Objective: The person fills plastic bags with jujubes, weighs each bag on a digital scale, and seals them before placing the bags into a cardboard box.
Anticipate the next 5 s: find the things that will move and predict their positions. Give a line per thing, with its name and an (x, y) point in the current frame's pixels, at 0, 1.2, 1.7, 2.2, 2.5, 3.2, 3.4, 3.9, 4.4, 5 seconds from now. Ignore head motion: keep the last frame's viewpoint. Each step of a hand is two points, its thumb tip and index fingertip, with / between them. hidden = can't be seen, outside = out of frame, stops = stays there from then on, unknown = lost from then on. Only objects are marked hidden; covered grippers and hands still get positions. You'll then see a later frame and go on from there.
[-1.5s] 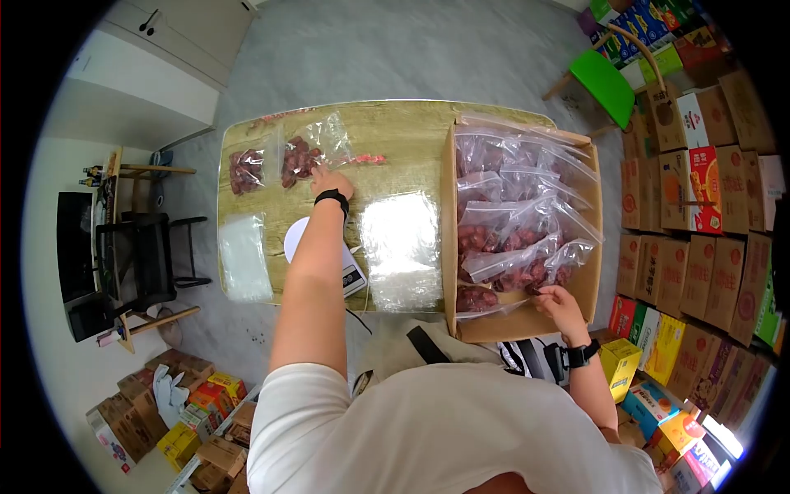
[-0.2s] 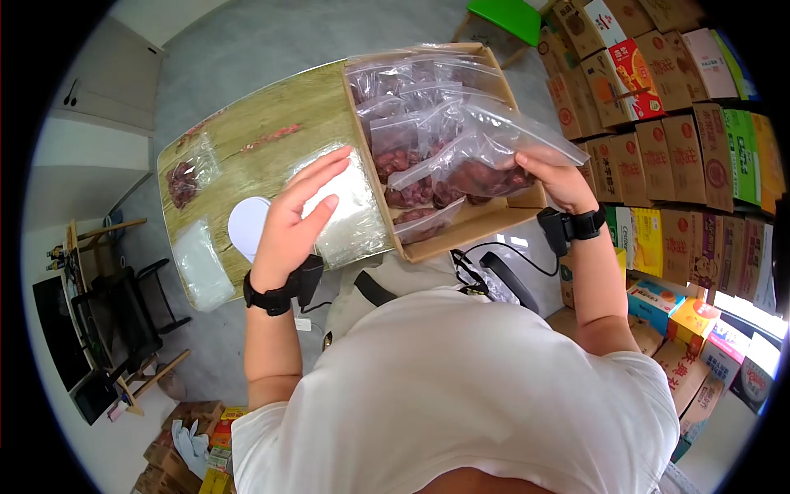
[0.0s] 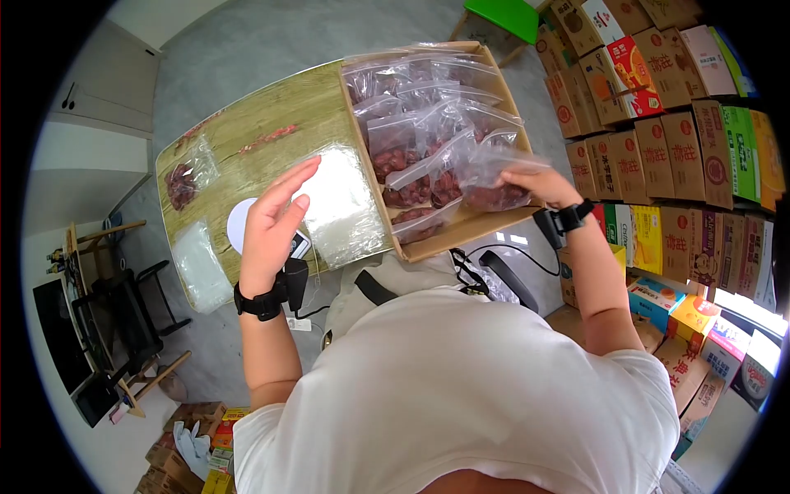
clear zip bag of jujubes: (497, 184) (462, 200) (456, 201) (456, 201) (456, 201) (456, 201) (456, 201) hidden hidden hidden
clear zip bag of jujubes: (188, 179) (188, 179) (213, 155) (462, 191) (522, 183) (502, 195) (502, 195) hidden hidden hidden
left hand: (308, 195)/(318, 163) (231, 180)/(220, 182) (189, 165)/(186, 156) (428, 203)/(453, 163) (363, 197)/(370, 168) (246, 345)/(233, 325) (246, 411)/(229, 395) (263, 484)/(252, 478) outside (131, 422)/(127, 416)
right hand: (503, 172)/(497, 181) (482, 177)/(478, 173) (459, 172)/(452, 162) (482, 150)/(474, 130) (539, 160)/(532, 171) (525, 176)/(526, 159) (532, 145)/(529, 124) (323, 290)/(297, 263) (202, 437)/(185, 429) (99, 345)/(96, 340)

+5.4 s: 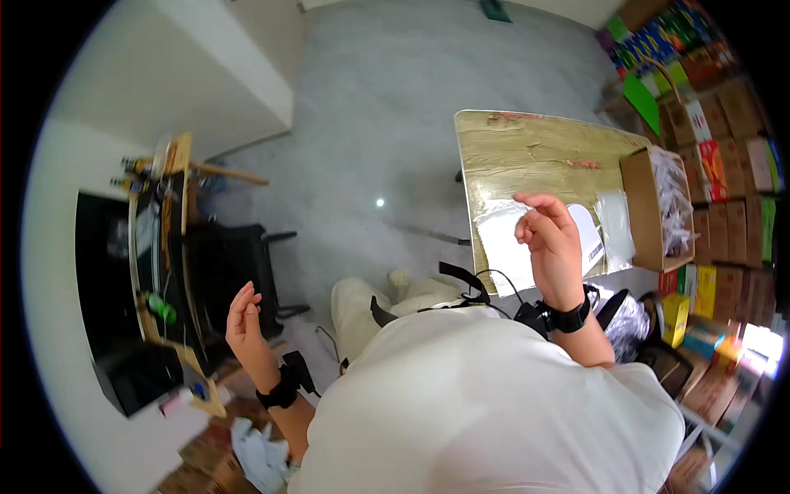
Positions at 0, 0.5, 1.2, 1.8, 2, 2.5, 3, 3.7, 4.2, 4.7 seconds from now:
clear zip bag of jujubes: hidden hidden (498, 142) (498, 142) (498, 142) (498, 142) (496, 113) (475, 33) (345, 119) (309, 298)
left hand: (249, 302)/(250, 284) (215, 106)/(224, 98) outside outside (463, 4)/(461, 6) (443, 39)/(444, 41) (454, 31)/(456, 34) outside/(498, 2) (411, 103)/(409, 111) (396, 261)/(386, 273)
right hand: (533, 213)/(526, 196) (426, 85)/(425, 75) outside (498, 67)/(498, 70) (475, 105)/(477, 107) (491, 146)/(491, 148) (489, 121)/(488, 120) (466, 38)/(468, 40) (315, 142)/(322, 147) (292, 329)/(298, 334)

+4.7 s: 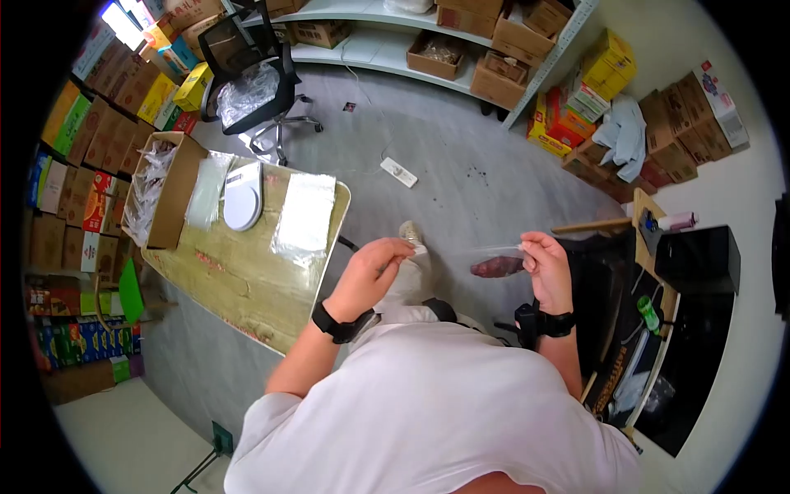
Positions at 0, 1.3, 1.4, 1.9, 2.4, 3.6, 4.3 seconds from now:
clear zip bag of jujubes: (494, 262) outside outside outside (212, 53) (141, 130) (170, 153)
left hand: (393, 257)/(407, 249) (302, 24)/(302, 19) (301, 18)/(302, 13) (269, 40)/(268, 34) (194, 84)/(183, 84) (144, 133)/(141, 136) (160, 138)/(156, 146)
right hand: (527, 240)/(523, 233) outside outside outside (219, 34)/(217, 33) (127, 128)/(127, 130) (165, 152)/(166, 162)

